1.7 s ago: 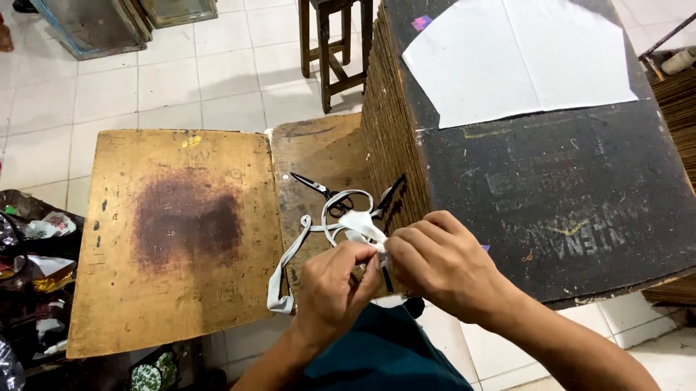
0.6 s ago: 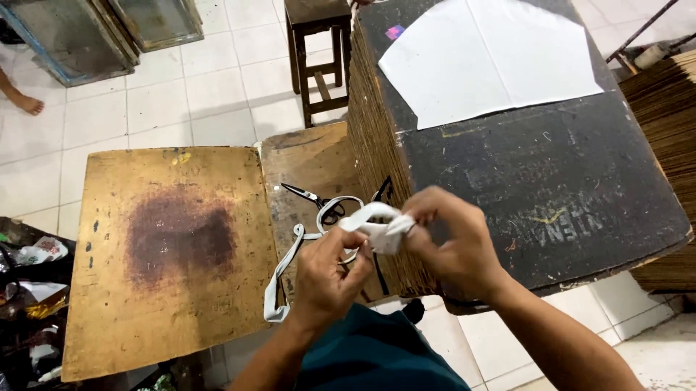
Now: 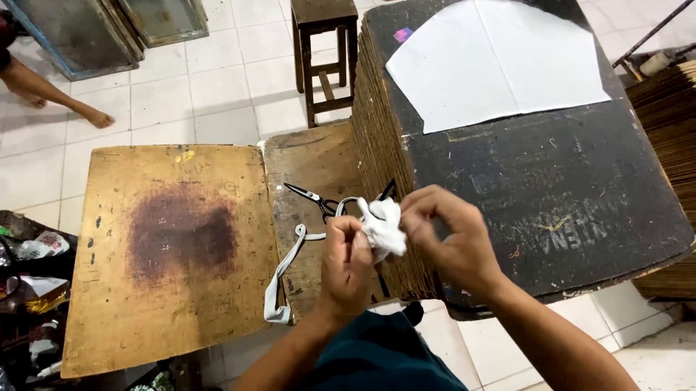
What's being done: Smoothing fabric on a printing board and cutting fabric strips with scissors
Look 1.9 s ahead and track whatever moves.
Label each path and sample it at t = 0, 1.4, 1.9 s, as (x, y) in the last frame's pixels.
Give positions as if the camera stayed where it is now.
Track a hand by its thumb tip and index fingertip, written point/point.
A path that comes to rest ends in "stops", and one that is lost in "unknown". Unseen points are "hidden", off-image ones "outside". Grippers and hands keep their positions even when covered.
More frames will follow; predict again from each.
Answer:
crumpled white fabric scrap: (382, 226) (386, 237) (416, 218)
left hand: (364, 235)/(368, 233) (369, 224)/(377, 224) (384, 248)/(383, 232)
right hand: (413, 215)/(403, 221) (391, 246)/(375, 227) (459, 216)/(446, 209)

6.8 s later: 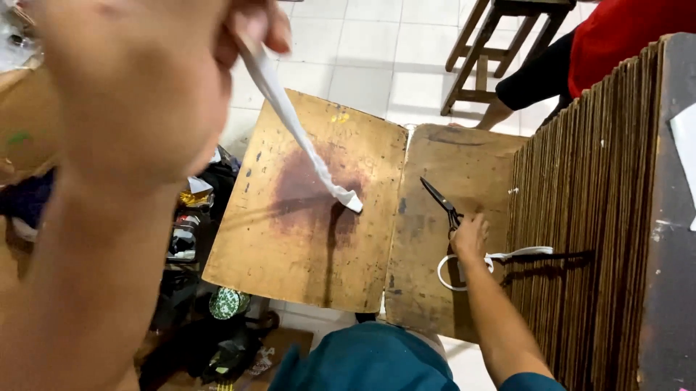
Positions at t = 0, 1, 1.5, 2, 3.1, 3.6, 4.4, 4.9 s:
black scissors: (448, 209) (390, 299) (399, 312) (420, 307) hidden hidden (539, 248) (632, 274)
long white fabric strip: (299, 133) (342, 217) (345, 227) (339, 245) hidden hidden (452, 259) (485, 285)
left hand: outside (348, 222)/(360, 225) (372, 256)/(371, 251) (373, 276)/(374, 269) unknown
right hand: (461, 233)/(467, 221) (420, 346)/(387, 326) (420, 353)/(391, 343) (416, 338)/(411, 343) unknown

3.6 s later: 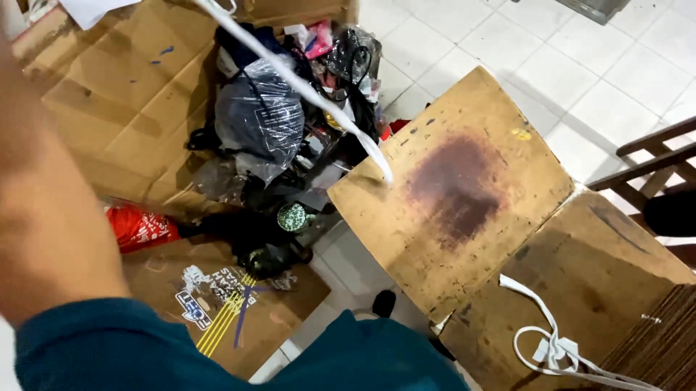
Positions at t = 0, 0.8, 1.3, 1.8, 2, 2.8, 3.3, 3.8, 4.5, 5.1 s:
long white fabric strip: hidden (596, 348) outside outside outside outside outside (636, 390) (675, 353) outside

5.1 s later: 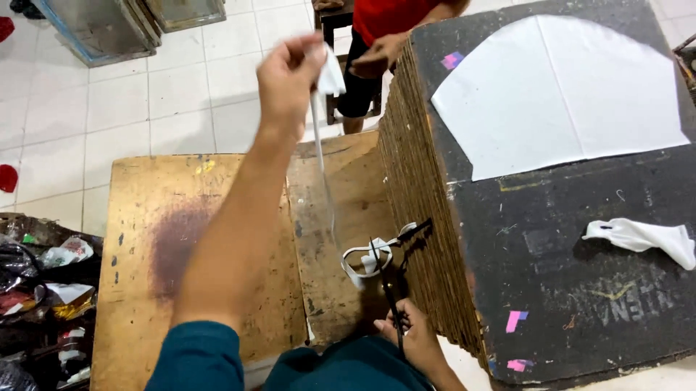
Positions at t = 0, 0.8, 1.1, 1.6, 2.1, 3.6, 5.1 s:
black scissors: (389, 291) (385, 285) (363, 234) (356, 220) (352, 240) (359, 338) (339, 277)
long white fabric strip: (324, 92) (325, 171) (322, 211) (324, 238) (324, 252) (328, 251) (329, 247)
left hand: (323, 54)/(320, 39) (328, 185)/(311, 159) (327, 222)/(323, 215) (322, 246)/(318, 245) (323, 261)/(320, 264) (326, 276)/(330, 280) (332, 279)/(331, 281)
right hand: (377, 320)/(390, 322) (368, 302)/(367, 298) (340, 235)/(349, 237) (326, 236)/(346, 227) (330, 260)/(346, 249) (359, 364)/(363, 380) (334, 295)/(336, 320)

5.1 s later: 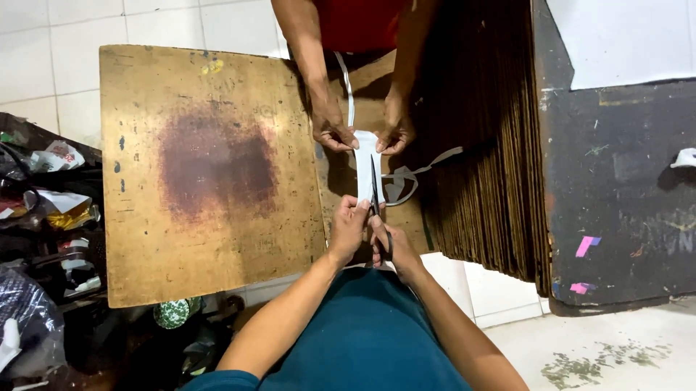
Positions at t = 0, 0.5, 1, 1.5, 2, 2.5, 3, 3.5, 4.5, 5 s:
black scissors: (376, 201) (374, 190) (374, 179) (375, 189) (375, 190) (379, 196) (372, 198) (374, 198) (369, 175) (368, 172)
long white fabric strip: (367, 168) (365, 167) (364, 165) (364, 156) (365, 152) (370, 155) (362, 160) (364, 158) (359, 153) (359, 153)
left hand: (368, 202)/(366, 204) (364, 202)/(363, 206) (363, 207)/(362, 211) (356, 184)/(347, 180) (368, 153)/(364, 157) (369, 168)/(367, 172) (363, 177)/(362, 180) (362, 198)/(364, 201) (362, 210)/(365, 216) (359, 215)/(361, 220)
right hand: (371, 218)/(370, 244) (370, 200)/(368, 229) (369, 189)/(368, 221) (365, 197)/(368, 221) (366, 205)/(372, 226) (372, 214)/(377, 235) (368, 211)/(368, 237) (367, 209)/(366, 233) (365, 186)/(365, 215) (362, 178)/(365, 209)

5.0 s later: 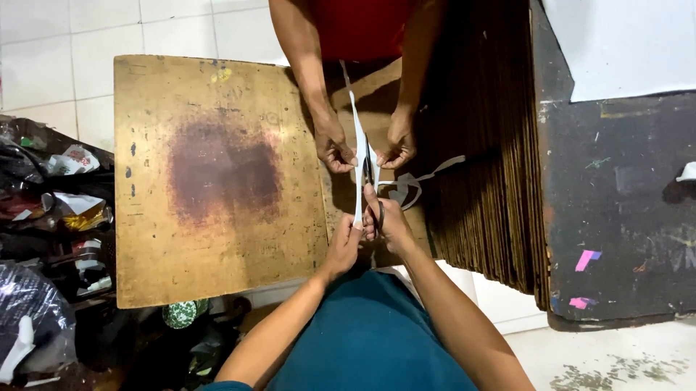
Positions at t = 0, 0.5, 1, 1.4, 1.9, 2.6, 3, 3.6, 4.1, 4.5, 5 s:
black scissors: (371, 180) (374, 186) (374, 189) (372, 193) (370, 187) (374, 192) (372, 191) (372, 180) (370, 169) (370, 179) (379, 194)
long white fabric strip: (362, 161) (366, 155) (367, 154) (360, 155) (361, 146) (364, 137) (363, 142) (362, 147) (362, 147) (360, 148) (370, 154)
left hand: (361, 222)/(364, 228) (362, 168)/(359, 171) (365, 154)/(365, 153) (358, 152)/(358, 156) (361, 159)/(359, 152) (362, 161)/(361, 163) (358, 170)/(357, 170) (361, 177)/(361, 178) (362, 187)/(363, 188) (359, 189)/(358, 190) (362, 155)/(368, 153)
right hand: (364, 186)/(367, 217) (366, 195)/(372, 220) (367, 201)/(376, 222) (361, 205)/(373, 226) (364, 204)/(374, 223) (365, 210)/(372, 228) (369, 207)/(370, 230) (369, 192)/(370, 218) (365, 177)/(366, 205) (361, 189)/(366, 212) (378, 213)/(380, 224)

